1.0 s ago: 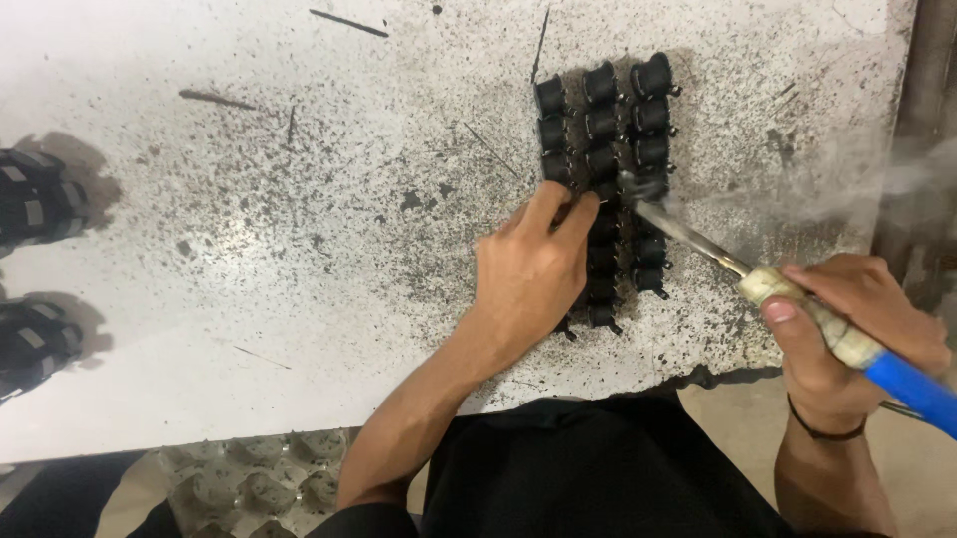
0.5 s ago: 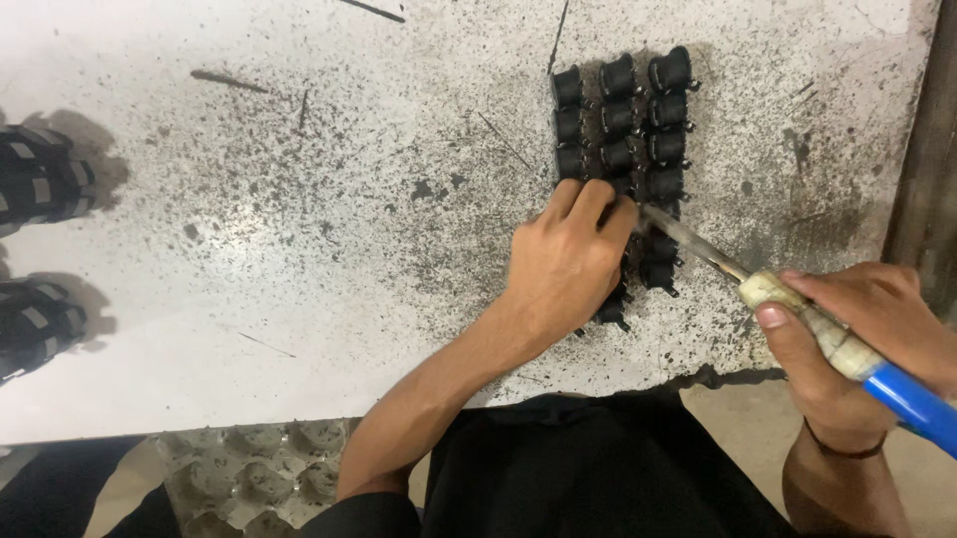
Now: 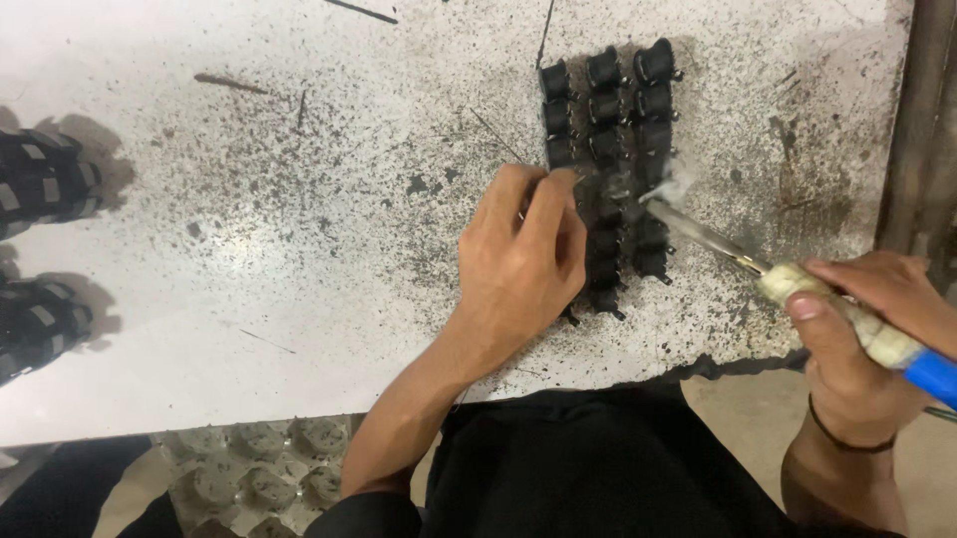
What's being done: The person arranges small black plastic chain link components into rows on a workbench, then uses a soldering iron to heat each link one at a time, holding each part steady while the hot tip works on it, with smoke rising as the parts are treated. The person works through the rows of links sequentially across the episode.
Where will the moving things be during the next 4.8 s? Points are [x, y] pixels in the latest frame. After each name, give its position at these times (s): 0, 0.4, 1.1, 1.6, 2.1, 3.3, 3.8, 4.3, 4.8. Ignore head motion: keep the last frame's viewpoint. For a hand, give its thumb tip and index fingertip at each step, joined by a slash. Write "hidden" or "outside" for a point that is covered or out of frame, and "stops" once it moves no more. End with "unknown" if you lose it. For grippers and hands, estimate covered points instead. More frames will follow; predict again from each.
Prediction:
soldering iron with blue and cream handle: [819, 305] [802, 346] [791, 337] [792, 385] [781, 387] [778, 430] [792, 457] [785, 461] [813, 448]
thin solder wire: [577, 179] [622, 226] [619, 245] [618, 258] hidden hidden [602, 315] [576, 320] [544, 327]
left hand: [570, 210]/[572, 185] [589, 243]/[606, 221] [611, 233]/[614, 213] [584, 275]/[605, 251] [604, 280]/[626, 254] [609, 298]/[622, 282] [578, 330]/[597, 308] [600, 340]/[614, 317] [529, 340]/[539, 323]
right hand: [788, 291]/[807, 268] [758, 322]/[784, 305] [755, 315]/[785, 298] [754, 361]/[781, 344] [741, 352]/[767, 338] [737, 395]/[765, 377] [751, 423]/[776, 406] [744, 428]/[767, 404] [773, 420]/[797, 407]

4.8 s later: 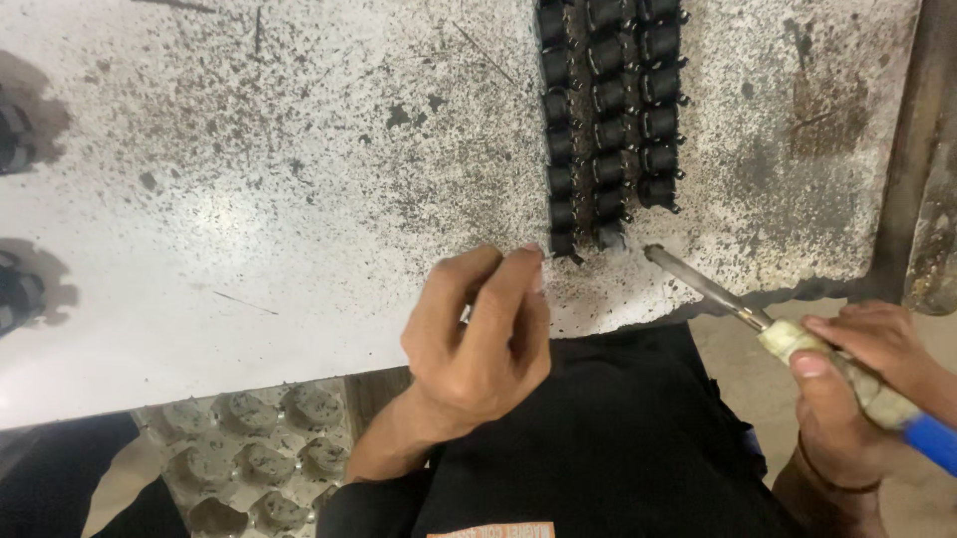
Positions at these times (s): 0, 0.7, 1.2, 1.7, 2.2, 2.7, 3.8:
soldering iron with blue and cream handle: [825, 369] [752, 390] [783, 382] [761, 361] [749, 361] [772, 326] [773, 343]
thin solder wire: [544, 257] [583, 265] [564, 268] [579, 237] [586, 230] [575, 196] [571, 230]
left hand: [528, 275]/[539, 251] [558, 283]/[568, 262] [547, 279]/[545, 262] [552, 262]/[561, 235] [564, 262]/[574, 231] [539, 220]/[559, 186] [550, 254]/[559, 225]
right hand: [784, 345]/[808, 330] [711, 367]/[733, 341] [741, 350]/[762, 335] [722, 339]/[742, 316] [714, 341]/[738, 319] [731, 307]/[757, 287] [732, 325]/[752, 303]

